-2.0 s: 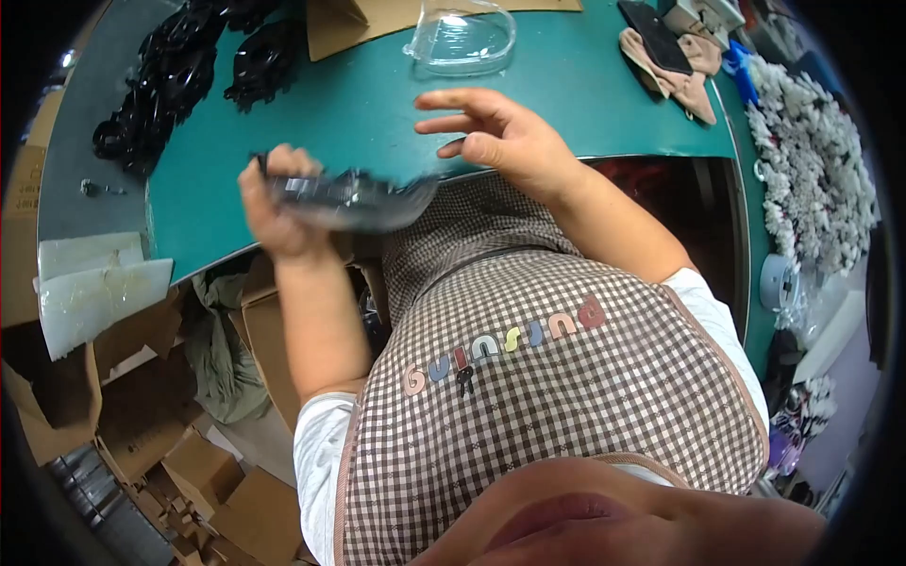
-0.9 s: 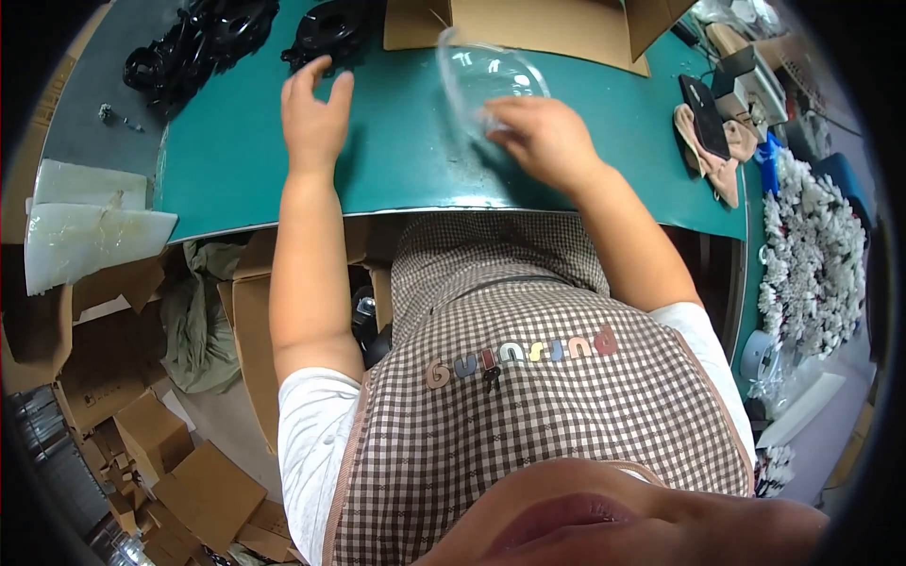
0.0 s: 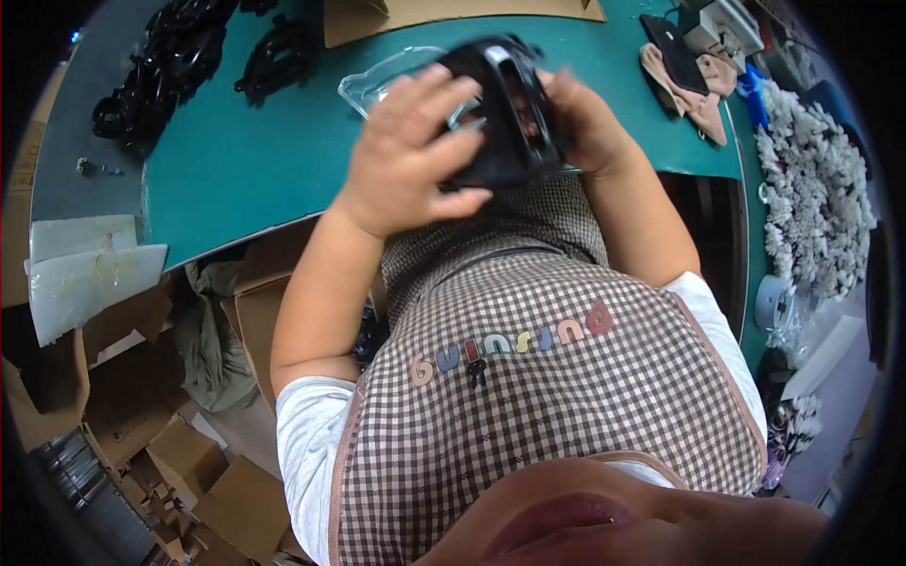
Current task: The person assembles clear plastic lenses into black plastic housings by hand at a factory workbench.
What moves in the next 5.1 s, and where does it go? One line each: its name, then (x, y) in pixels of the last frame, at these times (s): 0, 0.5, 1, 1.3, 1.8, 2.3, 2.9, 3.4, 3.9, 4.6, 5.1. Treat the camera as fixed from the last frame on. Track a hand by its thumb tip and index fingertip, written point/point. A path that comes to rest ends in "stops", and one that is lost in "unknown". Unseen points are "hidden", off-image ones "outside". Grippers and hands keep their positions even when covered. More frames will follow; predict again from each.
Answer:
clear plastic lens: (389, 82) (417, 105) (490, 122) (501, 140) (519, 177) (506, 184) (476, 145) (454, 153) (440, 139) (450, 116) (408, 174)
black plastic housing: (498, 113) (551, 88) (496, 112) (504, 128) (515, 161) (494, 167) (472, 118) (448, 138) (435, 125) (449, 104) (402, 162)
left hand: (474, 185)/(467, 141) (373, 92)/(351, 88) (499, 171)/(464, 96) (502, 209)/(519, 110) (513, 239)/(535, 141) (504, 197)/(460, 141) (402, 146)/(414, 91) (469, 189)/(426, 135) (426, 159)/(406, 120) (388, 115)/(364, 80) (347, 153)/(353, 150)
right hand: (550, 74)/(484, 83) (591, 84)/(544, 75) (522, 87)/(479, 103) (519, 100)/(480, 116) (536, 154)/(477, 144) (509, 248)/(479, 189) (497, 191)/(478, 138) (501, 151)/(494, 121) (476, 161)/(475, 112) (484, 139)/(471, 111) (432, 180)/(419, 130)

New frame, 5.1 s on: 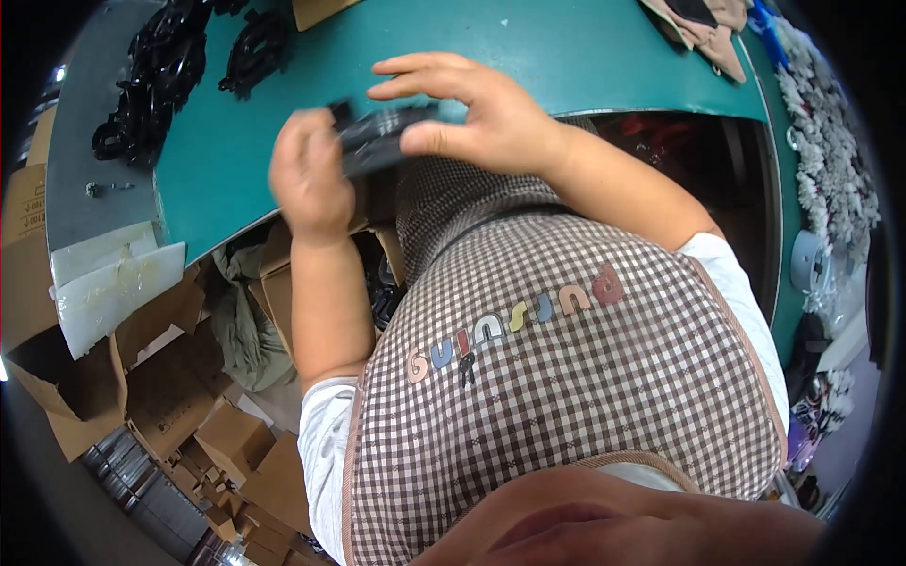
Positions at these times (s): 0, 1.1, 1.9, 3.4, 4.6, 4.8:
black plastic housing: (256, 51) (251, 45) outside (498, 53) (417, 54) (447, 60)
clear plastic lens: hidden hidden outside (510, 62) (419, 74) (451, 73)
left hand: (321, 131)/(330, 126) (250, 82)/(238, 80) outside (509, 153)/(511, 14) (310, 103)/(377, 28) (418, 94)/(339, 40)
right hand: (404, 145)/(383, 95) (432, 80)/(425, 70) outside (480, 40)/(462, 49) (484, 106)/(465, 39) (489, 117)/(477, 70)

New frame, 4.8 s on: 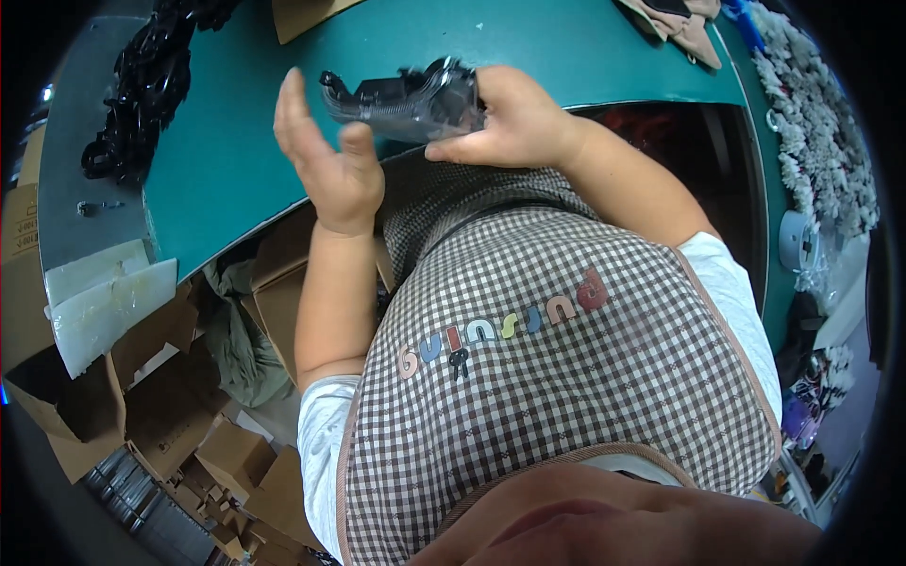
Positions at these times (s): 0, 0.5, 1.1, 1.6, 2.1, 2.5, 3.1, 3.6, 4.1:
black plastic housing: (403, 96) (391, 104) (369, 91) (375, 90) (318, 301) hidden hidden hidden hidden
clear plastic lens: (405, 110) (388, 118) (366, 94) (369, 103) (316, 302) hidden hidden hidden hidden
black plastic housing: hidden hidden hidden hidden hidden hidden (189, 70) (271, 59) (480, 18)
left hand: (376, 130)/(301, 80) (394, 143)/(361, 99) (309, 129)/(345, 86) (389, 114)/(312, 65) (301, 310)/(294, 307) (250, 247)/(255, 253) (213, 58)/(185, 79) (302, 88)/(258, 76) outside
right hand: (443, 152)/(429, 106) (438, 96)/(432, 83) (409, 92)/(410, 24) (414, 111)/(406, 95) (430, 86)/(419, 71) (438, 80)/(434, 74) (446, 75)/(450, 76) (429, 68)/(430, 74) outside/(463, 3)

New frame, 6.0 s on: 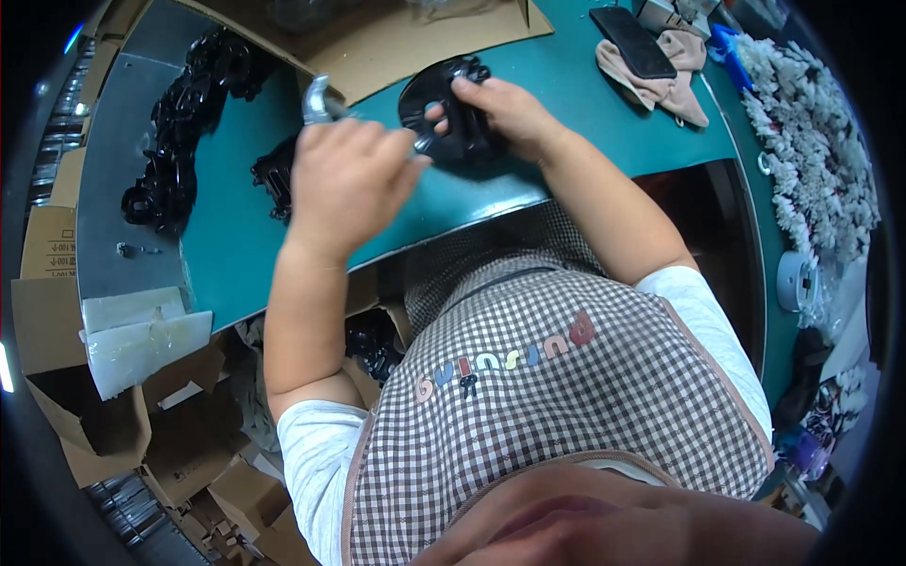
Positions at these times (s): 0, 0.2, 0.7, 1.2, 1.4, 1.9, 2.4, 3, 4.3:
black plastic housing: (450, 113) (445, 139) (456, 168) (445, 199) (432, 221) (418, 187) (409, 204) (402, 183) (322, 322)
clear plastic lens: (340, 113) (400, 147) (423, 190) (449, 212) (435, 233) (418, 212) (409, 215) (402, 191) (323, 331)
left hand: (413, 158)/(404, 139) (485, 220)/(485, 175) (469, 245)/(385, 151) (476, 273)/(424, 178) (447, 255)/(401, 197) (341, 221)/(368, 173) (401, 242)/(385, 200) (363, 214)/(368, 197) (270, 310)/(284, 307)
right hand: (459, 77)/(441, 99) (445, 117)/(432, 155) (446, 145)/(426, 176) (439, 247)/(424, 208) (451, 284)/(428, 231) (445, 249)/(428, 200) (452, 214)/(442, 182) (439, 193)/(441, 152) (420, 197)/(407, 160)

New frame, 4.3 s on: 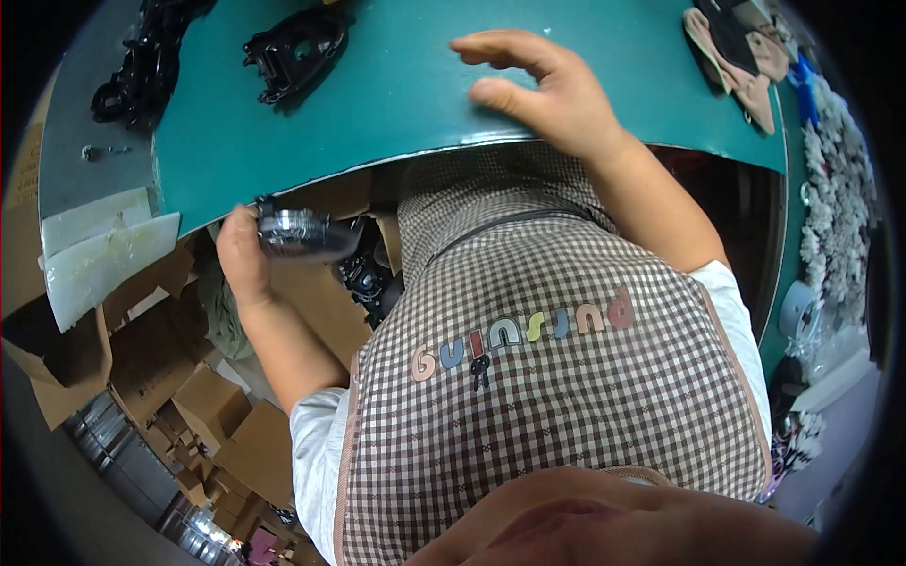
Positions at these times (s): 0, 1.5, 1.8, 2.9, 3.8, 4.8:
black plastic housing: (297, 54) outside outside (525, 67) (490, 82) (461, 39)
clear plastic lens: hidden hidden outside (533, 85) (503, 108) (464, 67)
left hand: (247, 213)/(264, 209) outside outside (520, 183)/(560, 64) (503, 114)/(471, 67) (367, 53)/(421, 22)
right hand: (467, 95)/(457, 49) outside outside (544, 38)/(518, 38) (505, 172)/(490, 99) (512, 110)/(519, 13)

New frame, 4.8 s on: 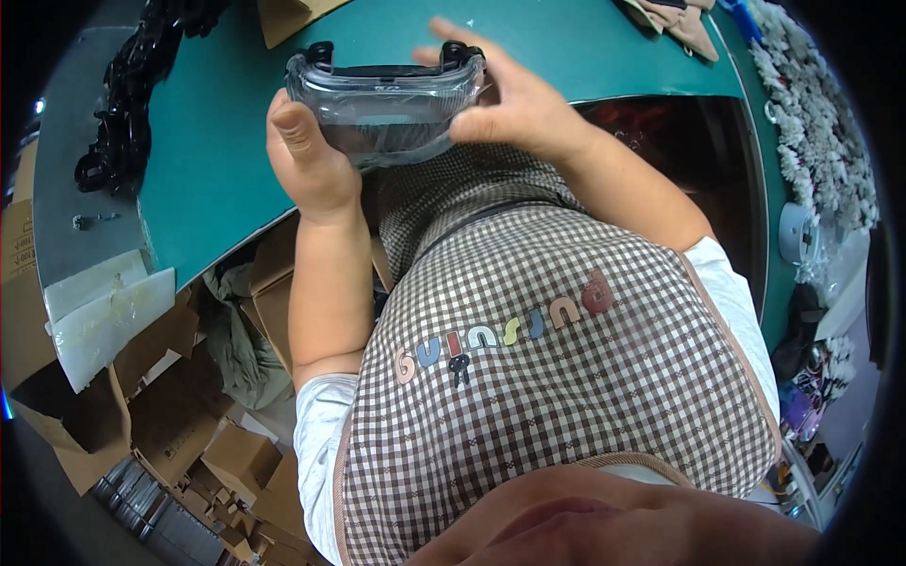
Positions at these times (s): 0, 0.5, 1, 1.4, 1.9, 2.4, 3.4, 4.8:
black plastic housing: (388, 85) (421, 112) (392, 95) (366, 81) (394, 86) (271, 271) hidden hidden
clear plastic lens: (386, 108) (424, 124) (391, 109) (366, 84) (392, 100) (273, 276) hidden hidden
black plastic housing: hidden hidden hidden hidden hidden hidden outside (472, 17)
left hand: (295, 115)/(347, 79) (453, 162)/(403, 97) (400, 129)/(368, 91) (301, 121)/(328, 74) (381, 95)/(355, 86) (239, 293)/(243, 285) outside/(209, 11) (432, 92)/outside
right hand: (438, 133)/(425, 46) (432, 151)/(412, 102) (446, 89)/(433, 77) (417, 83)/(419, 34) (406, 102)/(401, 90) (436, 67)/(420, 40) (439, 82)/(443, 79) (512, 30)/(475, 20)

